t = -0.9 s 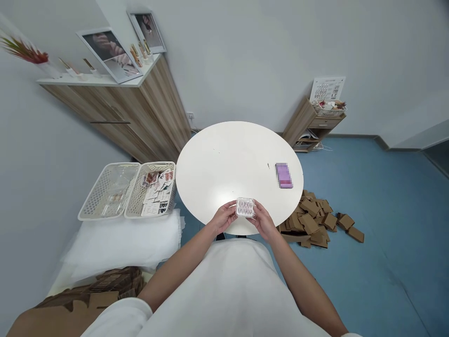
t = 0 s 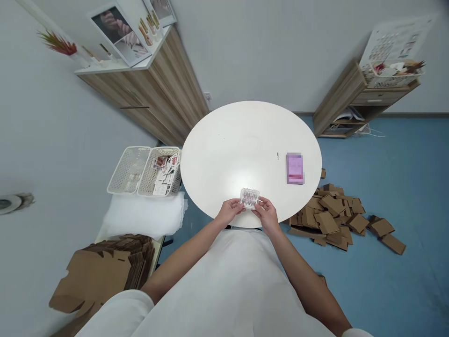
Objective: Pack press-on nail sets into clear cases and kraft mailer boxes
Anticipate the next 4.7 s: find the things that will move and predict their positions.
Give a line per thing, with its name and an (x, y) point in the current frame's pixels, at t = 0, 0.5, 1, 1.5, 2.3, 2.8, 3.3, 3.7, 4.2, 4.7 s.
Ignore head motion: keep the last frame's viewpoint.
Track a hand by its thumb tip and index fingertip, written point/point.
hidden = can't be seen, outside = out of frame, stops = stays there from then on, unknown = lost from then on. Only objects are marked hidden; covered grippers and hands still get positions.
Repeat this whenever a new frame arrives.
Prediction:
clear plastic case of press-on nails: (249, 198) (237, 194) (198, 180) (192, 168) stops
left hand: (245, 205)/(245, 203) (230, 198)/(229, 192) (197, 186)/(195, 179) (190, 175)/(188, 168) (191, 178)/(185, 169) (191, 193)/(182, 185) (168, 222)/(161, 218) (161, 223)/(159, 219) (163, 226)/(161, 221) (168, 223)/(163, 216)
right hand: (256, 204)/(259, 198) (241, 199)/(246, 193) (202, 181)/(208, 177) (194, 172)/(201, 167) (192, 178)/(201, 165) (197, 191)/(205, 176) (180, 214)/(179, 208) (165, 221)/(170, 211) (163, 213)/(166, 206) (158, 212)/(150, 213)

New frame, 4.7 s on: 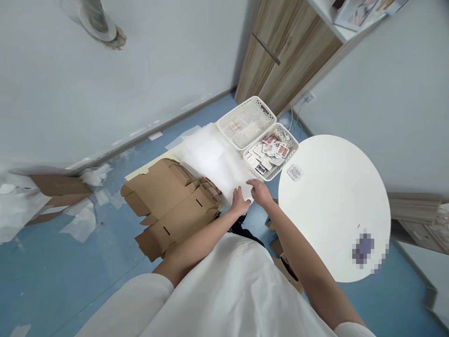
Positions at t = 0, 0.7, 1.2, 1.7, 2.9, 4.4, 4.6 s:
clear plastic case of press-on nails: (295, 172) (295, 172) (295, 172) (295, 172) (295, 172) (314, 230) (314, 229)
white foam wrapping sheet: (226, 168) (278, 200) (307, 233) (315, 232) (324, 228) stops
left hand: (249, 202)/(240, 187) (280, 206)/(265, 193) (306, 238)/(305, 224) (299, 238)/(302, 225) (297, 192)/(291, 175) (307, 234)/(312, 226) (305, 234)/(311, 225)
right hand: (255, 190)/(245, 183) (306, 226)/(305, 215) (326, 254)/(325, 246) (320, 258)/(325, 248) (308, 210)/(313, 202) (314, 246)/(314, 235) (312, 246)/(314, 235)

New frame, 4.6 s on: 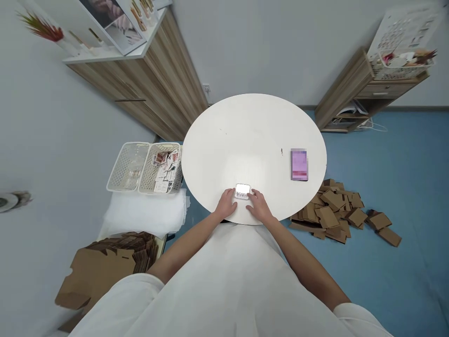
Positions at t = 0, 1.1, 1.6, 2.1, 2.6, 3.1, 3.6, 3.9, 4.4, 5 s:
left hand: (235, 203)/(236, 190) (235, 201)/(239, 194) (236, 201)/(240, 197) (236, 185)/(239, 185) (235, 186)/(236, 183) (236, 192)/(243, 190) (239, 195)/(243, 187) (239, 195)/(243, 187) (237, 195)/(240, 187) (229, 191)/(226, 191)
right hand: (249, 207)/(247, 195) (244, 201)/(242, 195) (252, 202)/(247, 198) (252, 186)/(250, 185) (252, 186)/(249, 184) (246, 193)/(245, 190) (256, 197)/(267, 190) (255, 190)/(256, 190) (244, 193)/(242, 191) (242, 193)/(244, 191)

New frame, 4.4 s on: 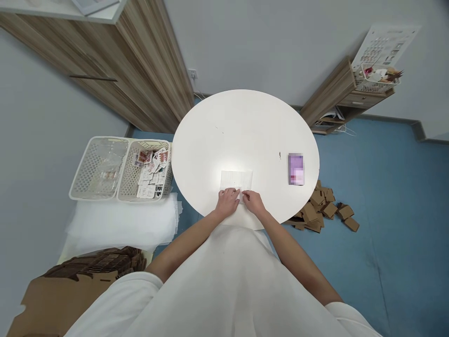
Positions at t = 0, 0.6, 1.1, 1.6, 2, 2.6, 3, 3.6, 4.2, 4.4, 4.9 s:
white foam wrapping sheet: (237, 185) (238, 186) (244, 183) (243, 185) (242, 186) (243, 190) (241, 185) (237, 186) (188, 172) (183, 168) (182, 168)
left hand: (237, 200)/(240, 191) (228, 195)/(224, 195) (244, 196)/(244, 197) (239, 198)/(240, 190) (242, 206)/(242, 190) (242, 205)/(241, 194) (236, 189)/(231, 183) (233, 193)/(230, 183) (189, 183)/(185, 176) (184, 182)/(179, 173) (187, 184)/(178, 172)
right hand: (244, 197)/(241, 195) (242, 197)/(243, 195) (245, 199)/(244, 194) (247, 194)/(247, 189) (246, 199)/(242, 193) (250, 200)/(245, 197) (247, 187)/(248, 181) (242, 196)/(244, 182) (197, 184)/(199, 174) (191, 181)/(194, 169) (191, 184)/(192, 168)

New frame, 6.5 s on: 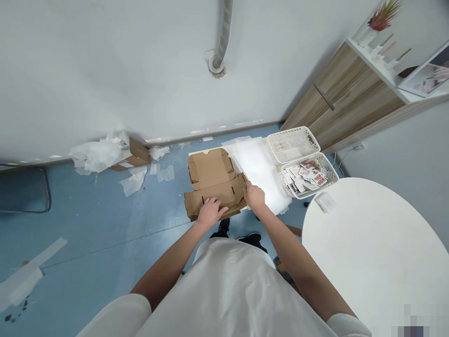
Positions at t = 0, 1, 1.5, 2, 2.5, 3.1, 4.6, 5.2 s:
brown kraft mailer box: (214, 184) (240, 182) (335, 224) (364, 278) (366, 284) (357, 277) (353, 274) (358, 275)
left hand: (227, 208)/(223, 206) (246, 210)/(247, 202) (294, 214)/(291, 201) (337, 253)/(337, 248) (344, 268)/(348, 250) (331, 269)/(336, 277) (326, 249)/(327, 243) (338, 262)/(336, 253)
right hand: (246, 190)/(246, 187) (268, 192)/(266, 180) (373, 267)/(368, 252) (382, 326)/(375, 311) (367, 320)/(376, 320) (379, 300)/(373, 294) (333, 292)/(362, 285) (330, 287)/(361, 281)

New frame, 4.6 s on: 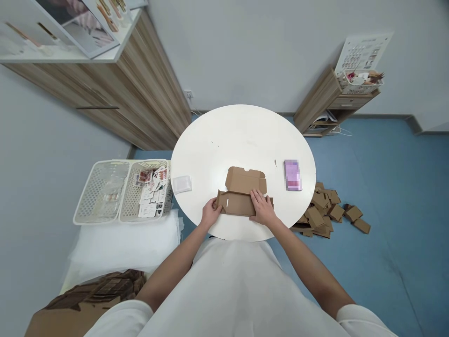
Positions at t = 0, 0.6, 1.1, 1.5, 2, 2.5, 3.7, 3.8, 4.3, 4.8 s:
white foam wrapping sheet: (182, 184) (182, 184) (182, 184) (182, 184) (182, 184) (182, 184) (181, 184) (182, 185) (233, 194) (244, 199)
left hand: (220, 206)/(219, 198) (228, 205)/(225, 199) (223, 203)/(223, 199) (232, 213)/(226, 190) (234, 218)/(230, 189) (233, 213)/(226, 190) (181, 191)/(177, 185) (180, 192)/(178, 187) (227, 203)/(227, 193) unknown
right hand: (250, 218)/(250, 192) (247, 218)/(247, 192) (247, 221)/(246, 192) (247, 221)/(246, 192) (265, 206)/(270, 199) (257, 205)/(259, 199) (185, 190)/(189, 182) (188, 192)/(190, 182) (240, 203)/(243, 197) (252, 207)/(249, 201)

